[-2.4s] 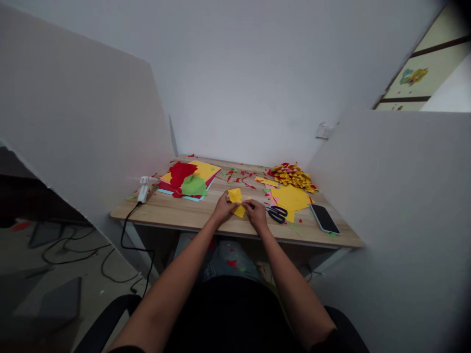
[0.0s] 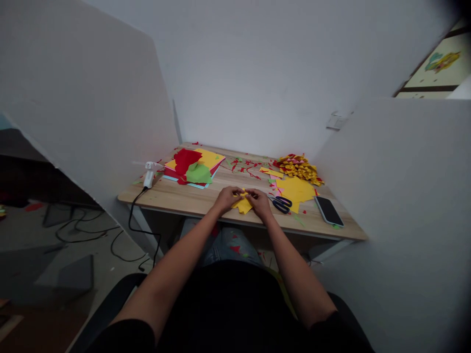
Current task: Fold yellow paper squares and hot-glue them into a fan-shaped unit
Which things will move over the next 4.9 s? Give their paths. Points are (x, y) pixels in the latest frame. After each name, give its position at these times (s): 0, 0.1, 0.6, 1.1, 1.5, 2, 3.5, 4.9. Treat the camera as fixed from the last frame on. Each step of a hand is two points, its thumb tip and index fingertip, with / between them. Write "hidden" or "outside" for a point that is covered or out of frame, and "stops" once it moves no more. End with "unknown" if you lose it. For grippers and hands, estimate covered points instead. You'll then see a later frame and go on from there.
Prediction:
small folded yellow paper: (243, 203) (243, 204) (243, 203) (244, 205) (243, 202) (244, 202) (247, 194) (239, 195)

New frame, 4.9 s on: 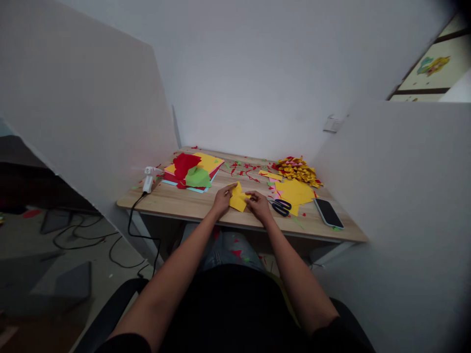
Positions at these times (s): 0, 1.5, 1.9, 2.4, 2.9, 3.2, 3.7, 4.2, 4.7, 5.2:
small folded yellow paper: (238, 198) (245, 191) (244, 204) stops
left hand: (236, 188)/(236, 185) (238, 191)/(239, 188) (237, 192)/(237, 190) (236, 189)/(235, 186) (248, 197)/(245, 193) (245, 195)/(243, 193) (241, 191)/(239, 188) (243, 194)/(241, 192) stops

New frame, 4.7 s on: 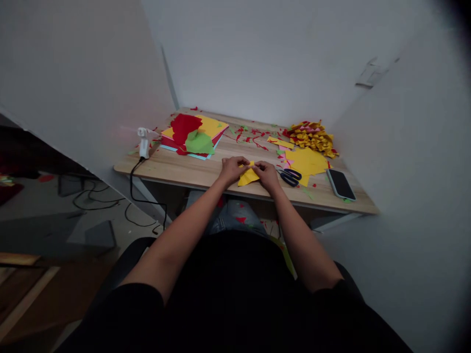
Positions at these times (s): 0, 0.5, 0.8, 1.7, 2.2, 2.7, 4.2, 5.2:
left hand: (251, 166)/(248, 164) (250, 165)/(246, 163) (249, 162)/(246, 158) (248, 166)/(245, 162) (248, 165)/(244, 161) (246, 160)/(242, 155) (250, 165)/(247, 161) (249, 166)/(245, 161)
right hand: (252, 166)/(253, 165) (251, 166)/(251, 164) (251, 166)/(251, 163) (251, 164)/(251, 162) (315, 155)/(311, 137) (237, 148)/(235, 149) (249, 165)/(249, 163) (251, 164)/(250, 162)

